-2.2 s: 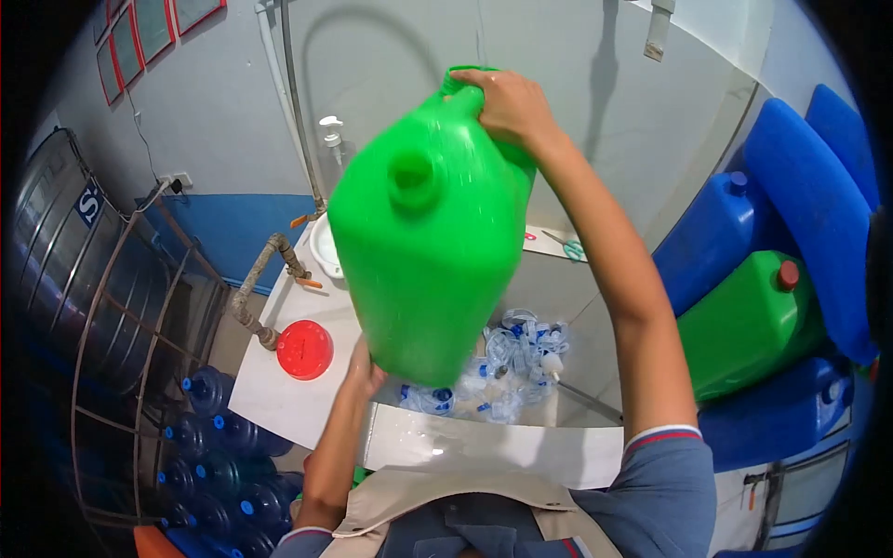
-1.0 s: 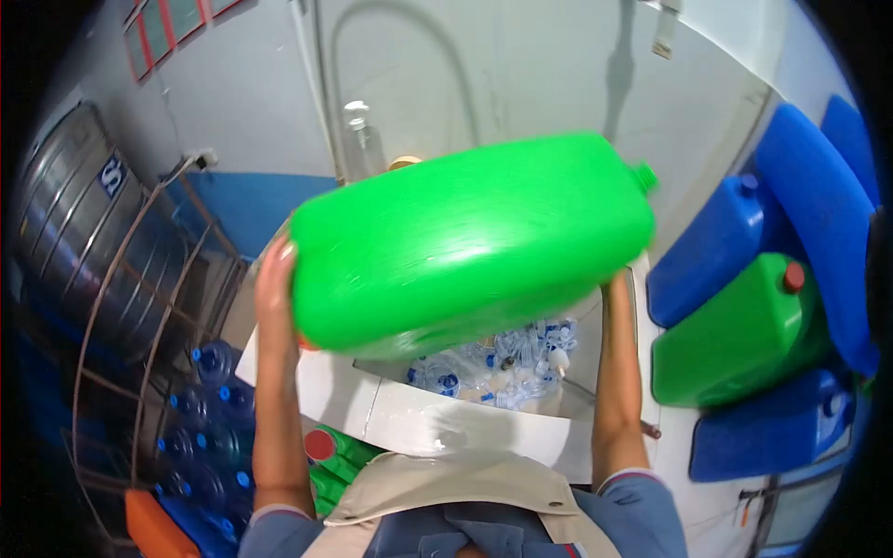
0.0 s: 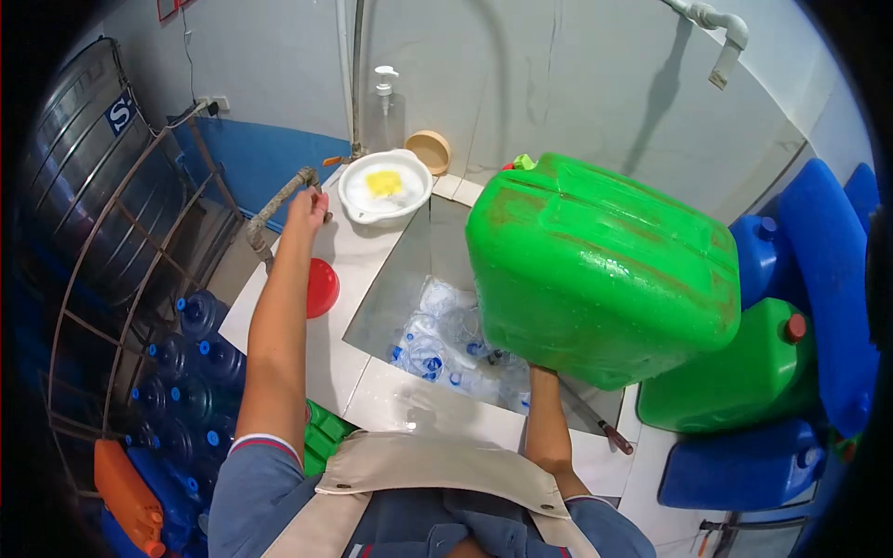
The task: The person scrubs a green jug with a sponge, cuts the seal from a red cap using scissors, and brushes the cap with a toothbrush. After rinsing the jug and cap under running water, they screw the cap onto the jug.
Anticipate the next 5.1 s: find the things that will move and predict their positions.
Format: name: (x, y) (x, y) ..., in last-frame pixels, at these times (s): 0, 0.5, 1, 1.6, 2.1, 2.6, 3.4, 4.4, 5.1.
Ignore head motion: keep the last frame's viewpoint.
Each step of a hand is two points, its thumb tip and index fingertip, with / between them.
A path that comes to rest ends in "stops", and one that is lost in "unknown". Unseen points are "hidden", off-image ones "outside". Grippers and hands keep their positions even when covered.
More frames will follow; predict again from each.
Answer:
green plastic jug: (600, 272) hidden hidden hidden hidden (602, 243) (522, 333) (527, 375) (527, 375)
large red screw lid: (320, 287) (320, 287) (320, 287) (320, 287) (320, 287) (320, 287) (313, 288) (492, 267) (496, 227)
left hand: (315, 184)/(319, 187) (305, 180)/(312, 184) (311, 183)/(319, 188) (324, 182)/(310, 181) (338, 213)/(327, 201) (453, 247)/(441, 214) (331, 316)/(332, 263) (485, 233)/(488, 240) (493, 262)/(499, 256)

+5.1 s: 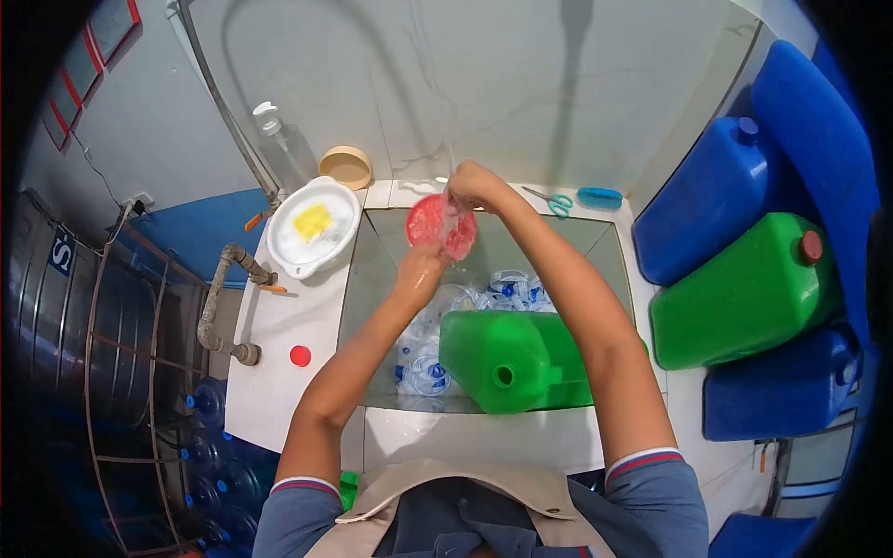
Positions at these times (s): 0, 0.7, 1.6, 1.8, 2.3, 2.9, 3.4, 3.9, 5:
large red screw lid: (440, 227) (450, 225) (456, 215) (454, 216) (459, 208) (574, 265) (569, 273) (561, 274) (550, 275)
small red cap: (300, 356) (300, 356) (299, 353) (299, 352) (418, 260) (471, 251) (462, 257) (477, 353) (488, 367)
left hand: (448, 270)/(453, 260) (457, 248)/(457, 240) (334, 341)/(320, 323) (321, 366)/(311, 352) (415, 240)/(424, 239) (476, 237)/(478, 238) (466, 248)/(468, 251) (497, 372)/(490, 347) (511, 390)/(503, 365)
right hand: (456, 194)/(451, 200) (449, 182)/(445, 190) (473, 249)/(456, 242) (472, 252)/(452, 244) (475, 251)/(458, 236) (608, 260)/(595, 254) (604, 271)/(593, 266) (598, 268)/(596, 267) (586, 269)/(587, 268)

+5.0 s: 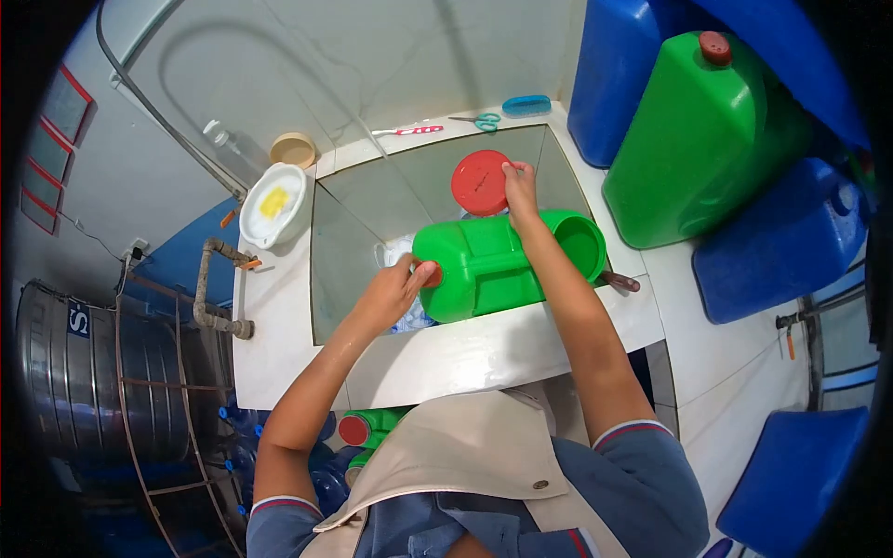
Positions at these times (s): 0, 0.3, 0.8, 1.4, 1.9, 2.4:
green plastic jug: (502, 265) (502, 265) (502, 265) (468, 258) (464, 247) (440, 257)
large red screw lid: (484, 183) (484, 183) (483, 182) (524, 204) (503, 194) (451, 188)
small red cap: (431, 275) (434, 273) (430, 275) (370, 268) stops
left hand: (438, 280)/(428, 260) (431, 296)/(439, 273) (440, 270)/(433, 264) (451, 252)/(442, 239) (442, 236)/(431, 227) (398, 237)/(387, 230)
right hand: (507, 163)/(512, 164) (504, 163)/(510, 164) (505, 162)/(511, 162) (546, 167)/(541, 164) (483, 172)/(510, 154) (411, 171)/(424, 159)

